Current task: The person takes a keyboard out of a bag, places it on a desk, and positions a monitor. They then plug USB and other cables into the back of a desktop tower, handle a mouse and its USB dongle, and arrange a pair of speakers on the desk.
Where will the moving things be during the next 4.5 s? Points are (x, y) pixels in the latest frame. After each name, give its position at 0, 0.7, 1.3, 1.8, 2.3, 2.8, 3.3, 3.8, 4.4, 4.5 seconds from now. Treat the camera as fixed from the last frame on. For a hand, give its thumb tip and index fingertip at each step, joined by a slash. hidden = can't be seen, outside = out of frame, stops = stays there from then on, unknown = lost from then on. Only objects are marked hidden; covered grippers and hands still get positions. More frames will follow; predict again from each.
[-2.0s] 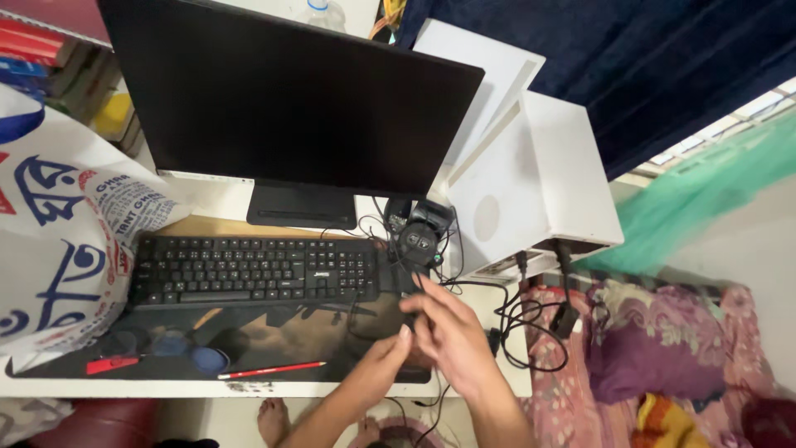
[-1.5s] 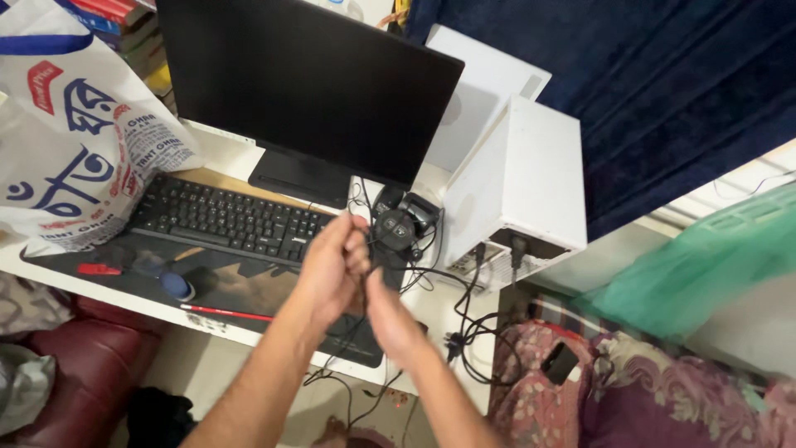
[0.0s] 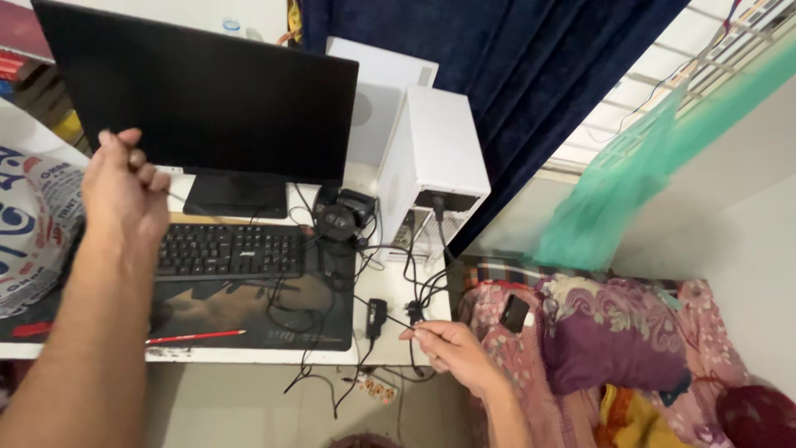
black USB cable: (280, 255) (408, 231) (404, 237) (427, 208) (422, 210) (449, 192) (463, 189) (431, 184) (433, 194) (432, 192)
left hand: (108, 130)/(138, 138) (398, 225)/(399, 232) (396, 259)/(412, 267) (415, 247)/(409, 224) (415, 225)/(417, 213) (441, 209)/(446, 200) (455, 208)/(461, 203) (429, 198)/(435, 200) (421, 201)/(441, 218) (424, 201)/(441, 219)
right hand: (417, 332)/(402, 338) (421, 247)/(414, 225) (412, 245)/(401, 240) (436, 220)/(434, 232) (433, 225)/(433, 222) (458, 208)/(452, 216) (478, 207)/(470, 217) (442, 204)/(451, 200) (445, 216)/(435, 218) (443, 216)/(437, 221)

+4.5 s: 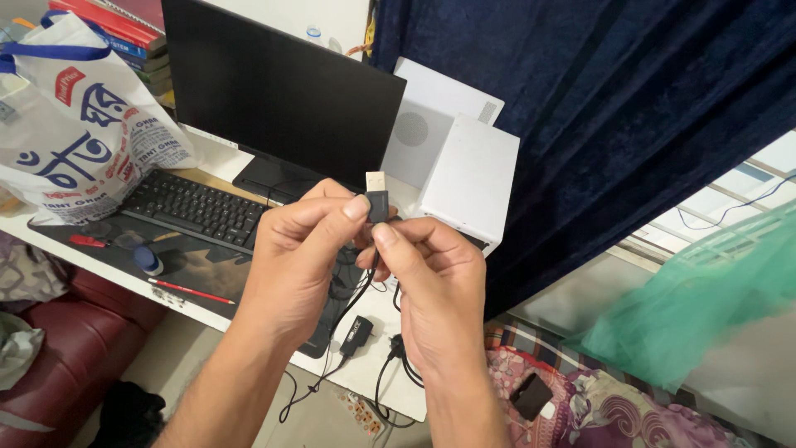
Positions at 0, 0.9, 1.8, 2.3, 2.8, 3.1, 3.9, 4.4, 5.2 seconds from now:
black USB cable: (377, 203) (382, 204) (366, 187) (301, 192) (299, 196) (307, 207) (379, 359) (391, 324) (407, 270)
left hand: (361, 208)/(377, 235) (371, 213)/(383, 219) (349, 193)/(353, 197) (282, 194)/(284, 200) (278, 200)/(280, 207) (286, 211)/(286, 220) (362, 364)/(365, 371) (376, 325)/(383, 327) (395, 272)/(402, 272)
right hand: (383, 234)/(377, 237) (395, 230)/(373, 228) (366, 217)/(353, 218) (297, 216)/(284, 216) (292, 222)/(282, 221) (302, 235)/(289, 233) (369, 385)/(362, 375) (385, 341)/(377, 332) (400, 284)/(402, 278)

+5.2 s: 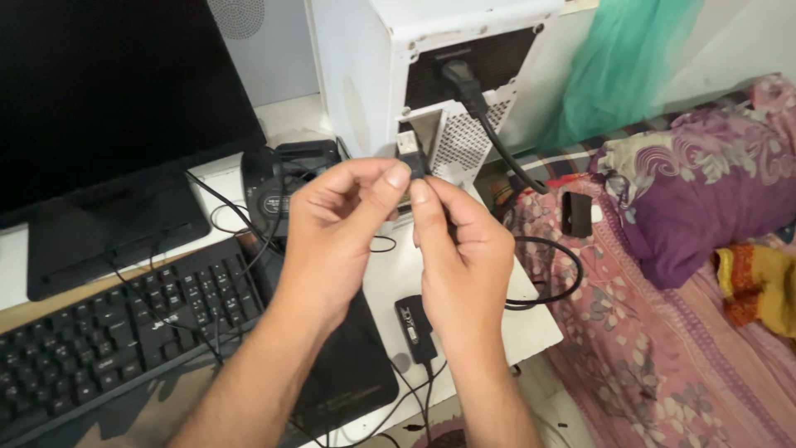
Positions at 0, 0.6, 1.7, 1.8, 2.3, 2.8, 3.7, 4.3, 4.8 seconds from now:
black USB cable: (412, 162) (425, 170) (415, 188) (416, 188) (423, 196) (420, 194) (419, 202) (419, 188) (419, 180)
left hand: (399, 177)/(405, 172) (413, 187)/(418, 179) (408, 194)/(411, 186) (405, 197)/(410, 191) (404, 220)/(402, 214) (409, 199)/(402, 203) (422, 217)/(420, 195) (421, 198)/(418, 194) (419, 177)/(423, 206)
right hand: (419, 191)/(410, 185) (433, 196)/(427, 191) (418, 208)/(423, 195) (418, 208)/(426, 198) (422, 216)/(430, 203) (421, 208)/(424, 194) (417, 216)/(422, 209) (418, 212)/(402, 209) (419, 200)/(416, 196)

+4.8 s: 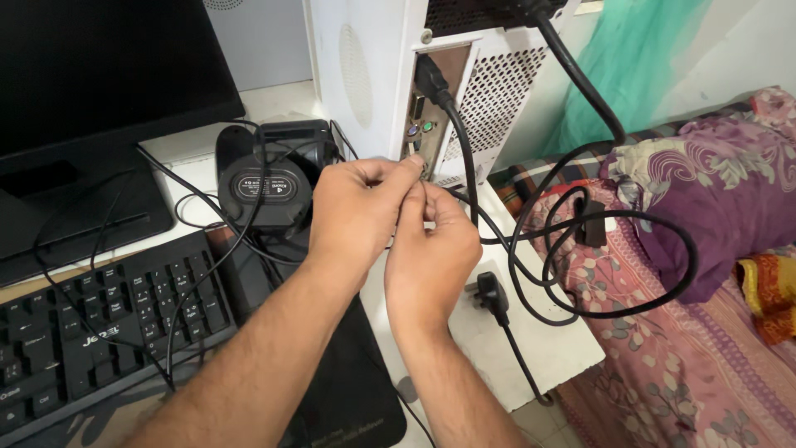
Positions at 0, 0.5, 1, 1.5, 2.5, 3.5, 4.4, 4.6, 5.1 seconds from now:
black USB cable: (415, 162) (411, 163) (415, 165) (416, 165) (412, 160) (385, 184) stops
left hand: (416, 157)/(421, 194) (404, 166)/(420, 185) (408, 158)/(422, 185) (408, 166)/(422, 183) (398, 159)/(415, 176) (297, 199)/(305, 192) (131, 240)/(191, 229) (128, 243)/(177, 238) (126, 223)/(154, 224)
right hand: (416, 185)/(412, 182) (417, 182)/(419, 182) (416, 184)/(422, 182) (417, 180)/(424, 175) (416, 174)/(422, 172) (404, 288)/(428, 239) (180, 267)/(219, 209) (208, 265)/(246, 225) (215, 251)/(265, 222)

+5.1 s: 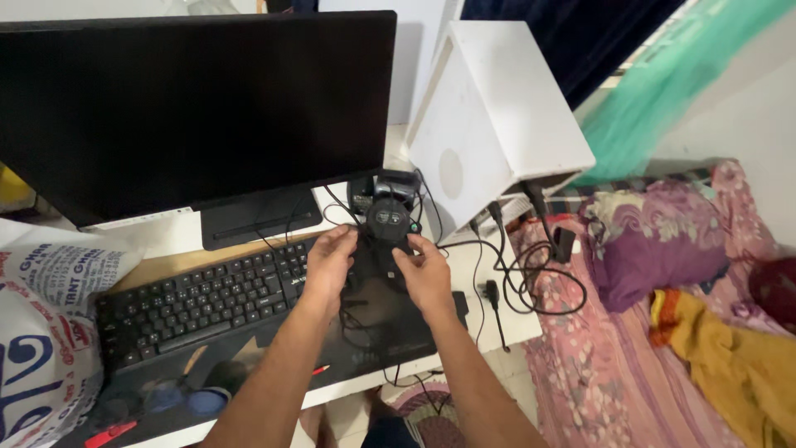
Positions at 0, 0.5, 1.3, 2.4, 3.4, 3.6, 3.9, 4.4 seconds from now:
black wired mouse: (361, 190) (361, 190) (387, 214) (383, 213) (368, 150) (368, 108) (305, 57) (345, 106)
small black speaker with round labelled base: (388, 220) (383, 212) (406, 206) (406, 206) (405, 208) (394, 217) (407, 247) (407, 247)
small black speaker: (397, 185) (397, 185) (410, 189) (407, 199) (409, 190) stops
left hand: (352, 233)/(349, 228) (361, 205)/(352, 200) (378, 207)/(368, 199) (376, 229)/(354, 211) (378, 166)/(360, 150) (383, 122)/(363, 97) (318, 78)/(311, 67) (339, 103)/(365, 109)
right hand: (395, 252)/(411, 236) (378, 222)/(394, 194) (409, 195)/(412, 181) (413, 207)/(412, 174) (367, 232)/(371, 201) (380, 216)/(373, 215) (392, 171)/(381, 174) outside

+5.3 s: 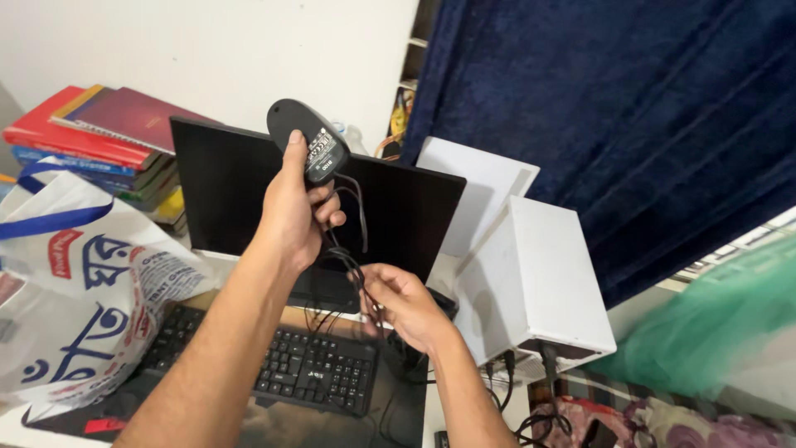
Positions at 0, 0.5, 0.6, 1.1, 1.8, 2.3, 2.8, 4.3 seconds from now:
black wired mouse: (307, 142) (244, 108) (214, 73) (160, 49) (119, 91) (198, 263) (176, 236) (241, 265)
small black speaker with round labelled base: (405, 352) (405, 352) (405, 352) (395, 347) (284, 382) (284, 382) (284, 382) hidden
left hand: (294, 133)/(318, 173) (225, 93)/(273, 135) (194, 68)/(252, 108) (149, 35)/(195, 92) (85, 78)/(168, 124) (186, 285)/(236, 316) (153, 242)/(196, 270) (243, 265)/(242, 277)
right hand: (368, 274)/(354, 274) (375, 319)/(366, 310) (385, 322)/(376, 315) (416, 338)/(421, 326) (206, 356)/(231, 321) (94, 311)/(72, 297) (161, 408)/(159, 311) (346, 334)/(346, 336)

